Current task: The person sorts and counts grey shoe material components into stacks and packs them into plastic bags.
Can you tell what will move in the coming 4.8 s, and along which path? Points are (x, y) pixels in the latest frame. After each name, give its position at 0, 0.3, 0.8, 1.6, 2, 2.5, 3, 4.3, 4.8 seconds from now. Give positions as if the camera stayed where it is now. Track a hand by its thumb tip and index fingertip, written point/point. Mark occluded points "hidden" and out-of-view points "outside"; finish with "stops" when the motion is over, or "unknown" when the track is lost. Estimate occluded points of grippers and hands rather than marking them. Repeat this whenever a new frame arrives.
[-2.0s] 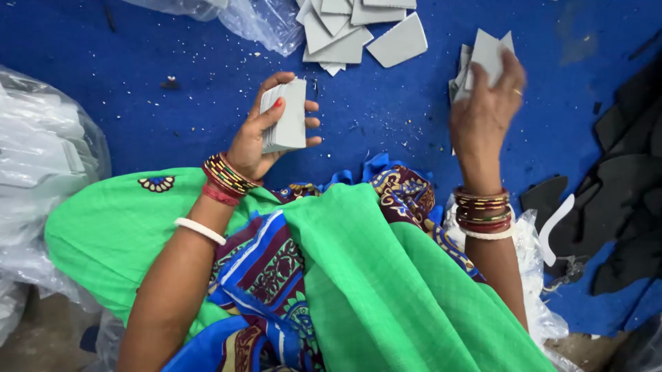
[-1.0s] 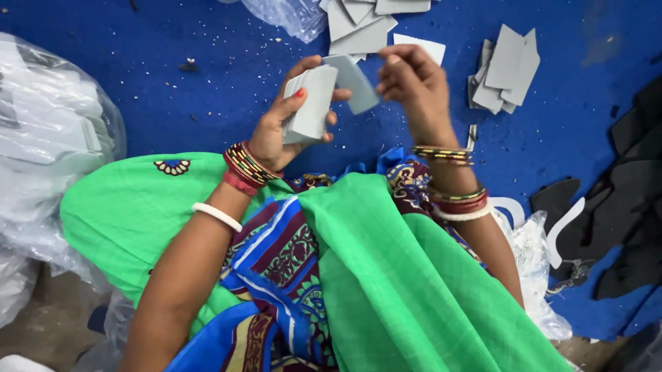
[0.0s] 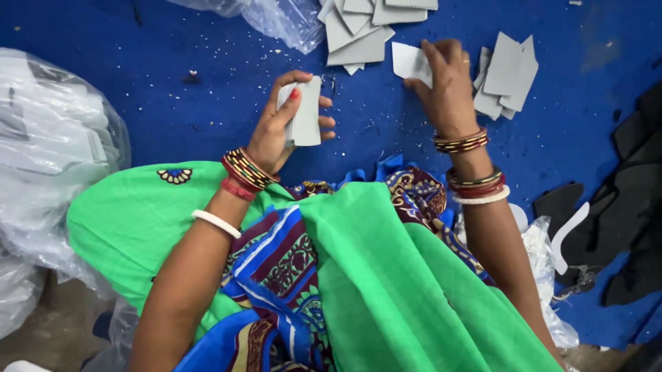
stack of grey shoe components: (301, 112) (295, 108) (292, 106) (293, 106) (293, 107) (292, 108) (283, 97) (294, 106) (293, 104)
grey shoe component: (411, 62) (398, 89) (383, 83) (519, 65) (519, 65) (519, 65) (519, 65) hidden hidden
grey shoe component: hidden hidden hidden hidden (399, 86) (464, 68) (289, 96) hidden hidden
grey shoe component: hidden hidden hidden hidden hidden (393, 80) (393, 80) (405, 81) (406, 102)
left hand: (296, 91)/(309, 75) (286, 85)/(298, 71) (284, 85)/(292, 70) (282, 84)/(294, 68) (284, 84)/(295, 68) (285, 85)/(296, 67) (276, 83)/(287, 61) (285, 82)/(298, 68) (285, 81)/(297, 67)
right hand: (413, 76)/(424, 41) (450, 73)/(454, 58) (381, 101)/(396, 85) unknown

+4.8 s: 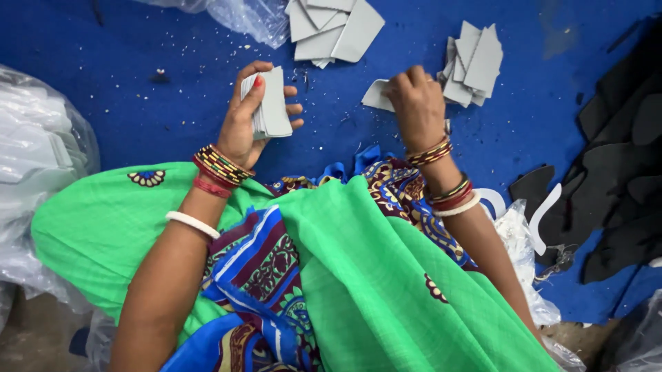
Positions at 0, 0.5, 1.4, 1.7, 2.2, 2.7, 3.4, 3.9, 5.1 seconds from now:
stack of grey shoe components: (267, 103) (265, 107) (250, 82) (262, 93) (276, 111) (277, 106) (277, 105) (275, 104) (267, 102)
grey shoe component: (380, 95) (470, 52) hidden hidden hidden hidden hidden hidden hidden
grey shoe component: hidden (388, 91) (268, 75) (267, 86) (282, 107) (283, 101) hidden hidden hidden
grey shoe component: (358, 31) (358, 31) (358, 31) (358, 31) (361, 35) (359, 84) (305, 86) (281, 97) (274, 97)
grey shoe component: hidden hidden hidden hidden hidden hidden (362, 83) (352, 83) (475, 67)
grey shoe component: hidden hidden outside outside outside outside outside outside (359, 35)
left hand: (257, 80)/(268, 66) (256, 86)/(267, 71) (248, 64)/(257, 46) (259, 76)/(269, 50) (268, 92)/(276, 73) (268, 83)/(276, 66) (266, 86)/(270, 56) (262, 87)/(270, 57) (257, 82)/(259, 59)
right hand: (384, 95)/(396, 86) (449, 87)/(470, 67) (292, 96)/(302, 81) (287, 102)/(307, 89) (355, 47)/(374, 4) (364, 105)/(384, 88) (326, 103)/(320, 93) (351, 104)/(361, 73) (351, 57)/(366, 16)

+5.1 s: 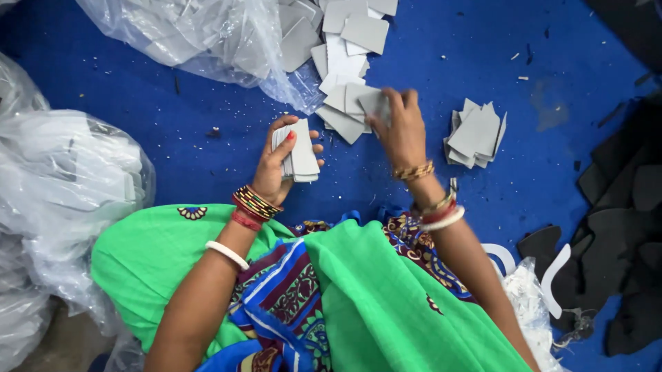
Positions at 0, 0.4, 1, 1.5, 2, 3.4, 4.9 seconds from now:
stack of grey shoe components: (297, 151) (297, 151) (299, 153) (302, 152) (303, 152) (292, 156) (304, 167)
grey shoe component: (374, 104) (376, 119) (478, 131) hidden hidden hidden hidden
grey shoe component: hidden hidden (380, 129) (492, 130) (492, 130) hidden hidden
grey shoe component: hidden hidden (387, 117) (387, 117) (339, 140) (296, 153) hidden
grey shoe component: hidden (366, 100) (366, 100) (366, 100) (366, 100) (435, 115) (470, 124)
left hand: (291, 135)/(294, 118) (295, 135)/(298, 120) (297, 136)/(300, 120) (299, 136)/(303, 120) (296, 138)/(301, 117) (282, 140)/(293, 119) (307, 155)/(306, 115)
right hand: (368, 120)/(380, 91) (375, 132)/(388, 114) (379, 134)/(393, 117) (393, 136)/(412, 116) (355, 141)/(358, 123) (460, 124)/(457, 111) (301, 205)/(306, 124)

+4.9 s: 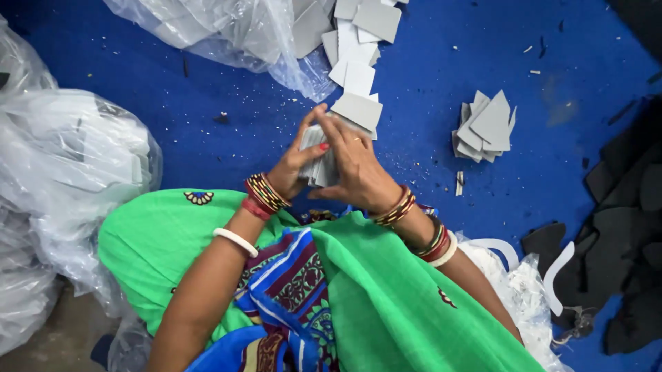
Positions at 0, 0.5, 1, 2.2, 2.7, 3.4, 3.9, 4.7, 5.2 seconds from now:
stack of grey shoe components: (318, 157) (319, 159) (295, 133) (290, 130) (292, 129) (304, 137) (301, 136) (298, 141) (302, 143)
grey shoe component: (357, 110) (357, 110) (357, 110) (343, 119) (486, 123) stops
grey shoe component: hidden hidden hidden hidden (349, 125) (322, 122) (313, 130) hidden hidden
grey shoe component: hidden hidden hidden hidden hidden (352, 116) (344, 114) (323, 115) (313, 143)
left hand: (321, 145)/(321, 104) (325, 148)/(322, 111) (305, 131)/(293, 87) (289, 112)/(291, 93) (293, 111)/(294, 94) (314, 127)/(309, 101) (299, 120)/(309, 97) (304, 123)/(314, 105) (304, 125)/(313, 107)
right hand: (313, 196)/(323, 112) (313, 193)/(311, 111) (340, 152)/(351, 98) (353, 137)/(363, 125) (466, 134)/(491, 123) (327, 147)/(329, 138) (335, 124)/(344, 93) (325, 159)/(318, 149) (365, 138)/(362, 106)

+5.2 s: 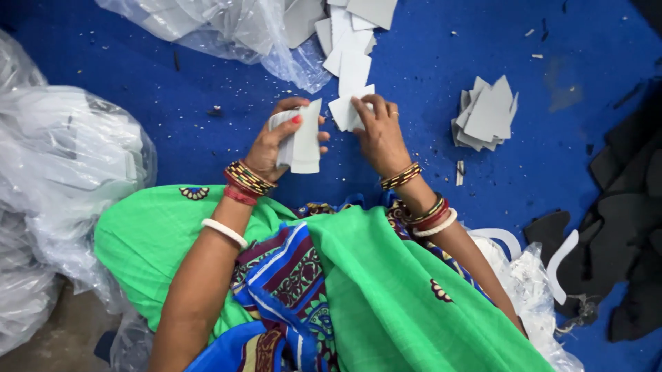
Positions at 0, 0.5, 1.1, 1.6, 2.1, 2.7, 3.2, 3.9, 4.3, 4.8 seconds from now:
stack of grey shoe components: (296, 136) (294, 132) (294, 137) (293, 132) (290, 131) (290, 129) (288, 126) stops
grey shoe component: (358, 115) (484, 116) (480, 110) hidden hidden hidden hidden hidden hidden hidden
grey shoe component: (342, 109) (342, 109) (355, 101) (487, 114) (487, 114) hidden hidden hidden hidden hidden
grey shoe component: (354, 73) (354, 73) (354, 73) (354, 73) (351, 85) (487, 116) (487, 116) (487, 116) hidden hidden
grey shoe component: hidden hidden hidden hidden hidden hidden (370, 82) (380, 122) (481, 101) (492, 103)
grey shoe component: hidden hidden hidden hidden hidden (353, 38) (346, 116) stops
left hand: (297, 119)/(307, 99) (291, 112)/(298, 95) (294, 116)/(299, 100) (285, 114)/(294, 92) (285, 112)/(294, 92) (285, 113)/(287, 87) (287, 110)/(287, 85) (282, 106)/(283, 82) stops
right hand: (361, 131)/(356, 98) (491, 127)/(488, 116) (365, 114)/(366, 103) (363, 96)/(348, 70) (355, 87)/(359, 52) (342, 59)/(352, 27) (355, 102)/(384, 62) (391, 127)/(397, 114) (457, 108)/(479, 91) (388, 106)/(396, 95)

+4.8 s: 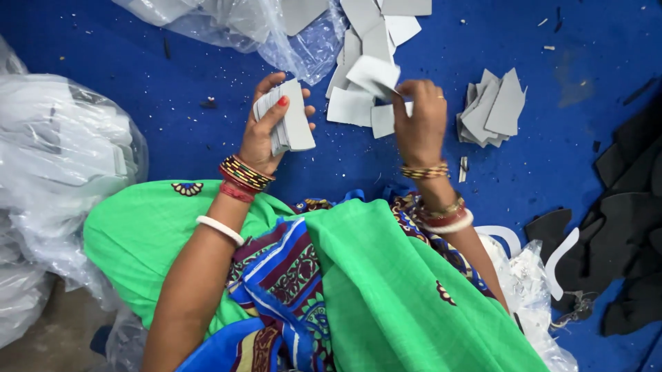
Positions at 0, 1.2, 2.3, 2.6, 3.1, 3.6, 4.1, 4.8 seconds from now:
grey shoe component: (385, 120) (385, 120) (291, 118) (284, 119) (301, 115) (303, 111) (297, 113) hidden
grey shoe component: (372, 76) (304, 121) hidden hidden hidden hidden hidden hidden
grey shoe component: (350, 107) (350, 107) (350, 107) (338, 110) (349, 107) (469, 98) (465, 102) (465, 102)
grey shoe component: hidden (357, 85) (357, 85) (357, 85) (357, 85) (357, 85) (369, 112) (290, 121)
right hand: (393, 100)/(402, 88) (341, 128)/(343, 106) (332, 145)/(321, 133) (345, 127)/(342, 89) (355, 124)/(364, 101) (474, 122)/(474, 106) (377, 101)/(381, 92) (337, 113)/(340, 75)

